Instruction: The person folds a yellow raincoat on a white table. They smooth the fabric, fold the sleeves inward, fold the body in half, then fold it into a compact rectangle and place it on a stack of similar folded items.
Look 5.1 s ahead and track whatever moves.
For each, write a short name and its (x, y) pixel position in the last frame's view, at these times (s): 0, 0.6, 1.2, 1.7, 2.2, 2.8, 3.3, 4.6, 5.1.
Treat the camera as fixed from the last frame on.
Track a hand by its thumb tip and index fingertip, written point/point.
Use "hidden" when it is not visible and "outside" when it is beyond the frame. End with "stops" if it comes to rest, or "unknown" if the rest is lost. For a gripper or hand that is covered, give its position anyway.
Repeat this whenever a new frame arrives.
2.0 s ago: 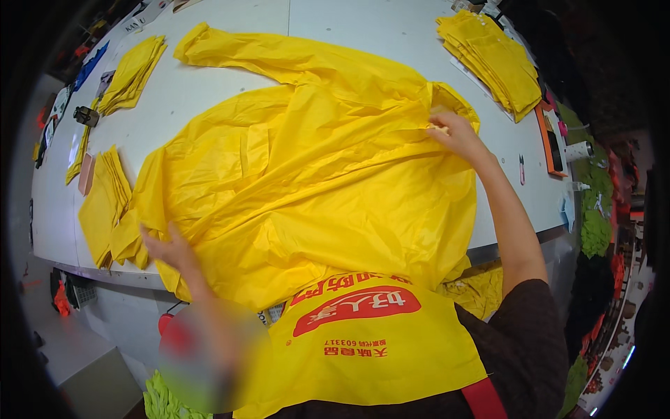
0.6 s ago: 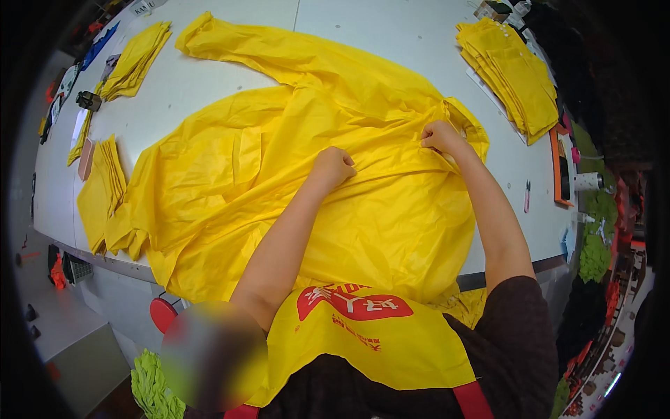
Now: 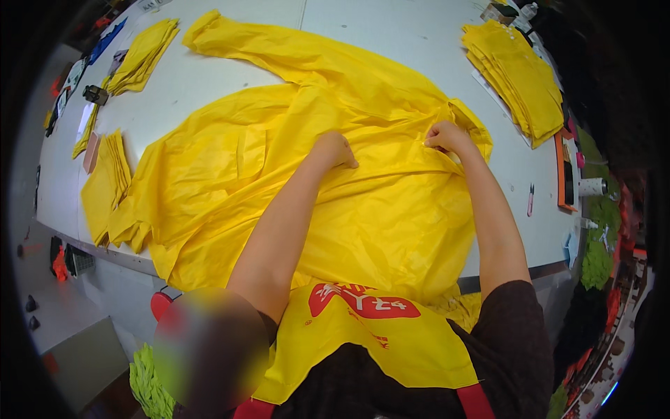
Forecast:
yellow raincoat: (319, 178) (300, 197) (321, 184) (303, 187) (291, 190) (284, 192) (286, 188) (305, 192) (312, 195)
left hand: (353, 167)/(346, 159) (310, 189)/(304, 180) (206, 145)/(221, 155) (160, 207)/(160, 210) (232, 249)/(231, 243) (222, 236)/(217, 233) (225, 229)/(227, 224) (232, 229)/(228, 230) (234, 234)/(231, 232)
right hand: (426, 144)/(429, 142) (445, 158)/(455, 139) (380, 131)/(383, 109) (389, 129)/(399, 111) (292, 211)/(285, 207) (299, 204)/(296, 197) (304, 202)/(307, 203) (301, 201)/(302, 195) (371, 187)/(373, 183)

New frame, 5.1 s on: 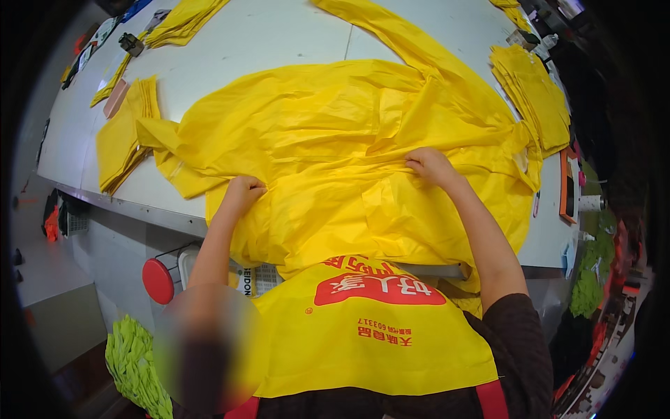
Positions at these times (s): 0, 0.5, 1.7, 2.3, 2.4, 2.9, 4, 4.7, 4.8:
yellow raincoat: (351, 162) (350, 164) (353, 167) (340, 167) (337, 166) (321, 168) (326, 165) (367, 166) (371, 160)
left hand: (264, 190)/(261, 188) (263, 192)/(259, 194) (267, 196)/(263, 197) (277, 201)/(274, 199) (278, 208)/(273, 204) (276, 220)/(275, 215) (277, 207)/(270, 209) (245, 154)/(241, 148) (342, 181)/(341, 175)
right hand: (405, 164)/(406, 161) (410, 164)/(409, 159) (410, 165)/(417, 160) (285, 198)/(288, 191) (289, 208)/(289, 203) (289, 216)/(289, 209) (284, 205)/(294, 199) (494, 209)/(512, 211) (498, 204)/(501, 203)

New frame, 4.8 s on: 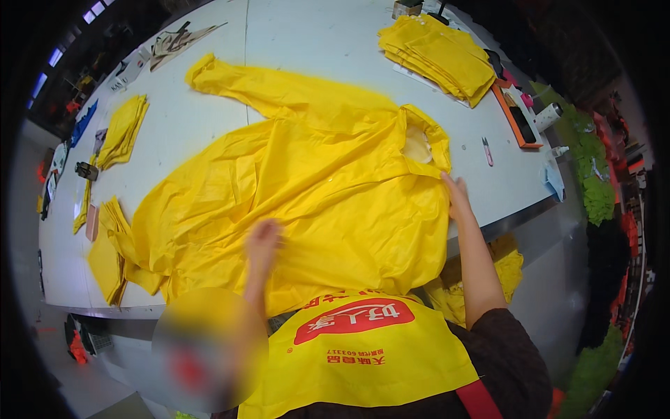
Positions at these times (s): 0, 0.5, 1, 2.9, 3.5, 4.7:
yellow raincoat: (304, 199) (252, 202) (218, 304) (256, 110) (308, 163) (332, 167)
left hand: (277, 231)/(276, 225) (326, 263)/(318, 246) outside (72, 183)/(76, 184) (124, 290)/(128, 289) (163, 287)/(172, 285)
right hand: (442, 176)/(448, 172) (387, 189)/(377, 166) (295, 216)/(286, 211) (542, 100)/(521, 99) (510, 224)/(502, 225) (480, 113)/(483, 114)

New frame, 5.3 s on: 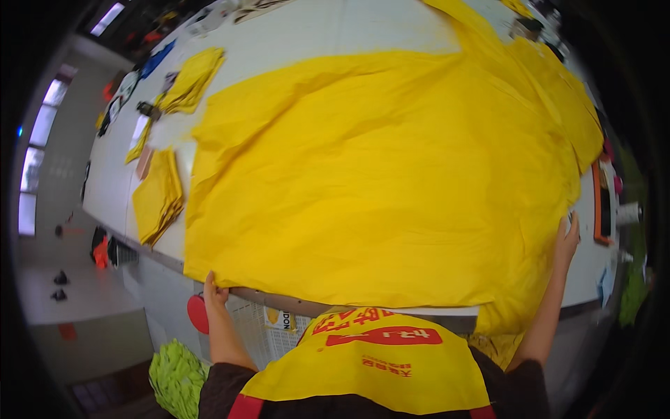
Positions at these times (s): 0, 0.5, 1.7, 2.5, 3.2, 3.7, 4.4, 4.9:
yellow raincoat: (382, 183) (345, 182) (282, 127) (335, 151) (404, 177) (428, 196) (420, 201) (377, 189)
left hand: (211, 271)/(215, 269) (198, 290)/(186, 293) (125, 118)/(125, 109) (186, 93)/(178, 95) (250, 227)/(230, 211) (324, 259)/(316, 234) (447, 318)/(466, 292) (249, 254)/(239, 246)
right hand: (562, 218)/(571, 210) (531, 240)/(541, 232) (458, 54)/(458, 50) (428, 60)/(429, 53) (531, 221)/(550, 220) (525, 338)/(520, 331) (486, 306)/(500, 304) (502, 290)/(500, 279)

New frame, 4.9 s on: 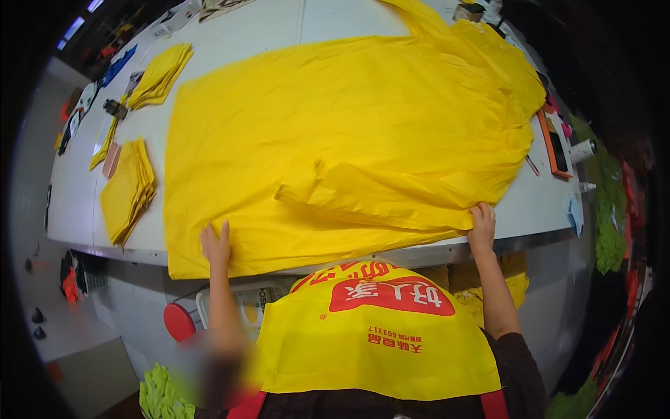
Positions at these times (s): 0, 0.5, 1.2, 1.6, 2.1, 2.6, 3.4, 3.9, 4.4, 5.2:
yellow raincoat: (345, 147) (353, 150) (382, 144) (378, 144) (348, 154) (335, 156) (320, 163) (314, 160) (331, 145) (355, 157)
left hand: (228, 224)/(217, 219) (262, 222)/(265, 228) (274, 199)/(278, 193) (250, 210)/(254, 202) (247, 230)/(250, 226) (302, 263)/(296, 234) (215, 277)/(212, 263) (152, 251)/(154, 248) (191, 175)/(188, 170) (297, 189)/(289, 175)
right hand: (477, 221)/(473, 209) (475, 227)/(466, 206) (519, 152)/(515, 148) (503, 140)/(505, 131) (422, 220)/(424, 182) (415, 231)/(406, 201) (489, 206)/(475, 198) (494, 181)/(488, 180) (464, 153)/(464, 152) (460, 159)/(461, 160)

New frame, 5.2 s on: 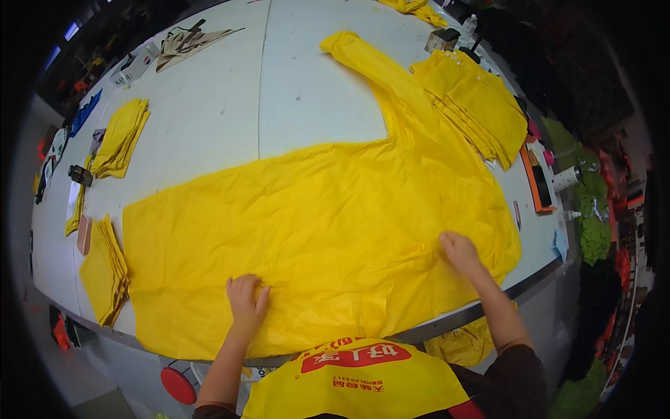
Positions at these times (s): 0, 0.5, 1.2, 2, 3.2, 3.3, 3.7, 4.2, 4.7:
yellow raincoat: (330, 243) (328, 226) (341, 223) (325, 234) (298, 243) (297, 244) (289, 242) stops
left hand: (273, 290)/(263, 277) (405, 179)/(405, 159) (411, 184)/(399, 151) (269, 249)/(246, 239) (212, 191)/(214, 186) (210, 193)/(212, 190) (219, 211)/(206, 212) (199, 208)/(196, 210) (218, 203)/(215, 191)
right hand: (442, 235)/(443, 233) (411, 93)/(421, 83) (462, 74)/(452, 72) (450, 182)/(441, 154) (382, 189)/(396, 162) (382, 188)/(396, 161) (356, 190)/(367, 159) (345, 194)/(358, 165) (365, 174)/(359, 152)

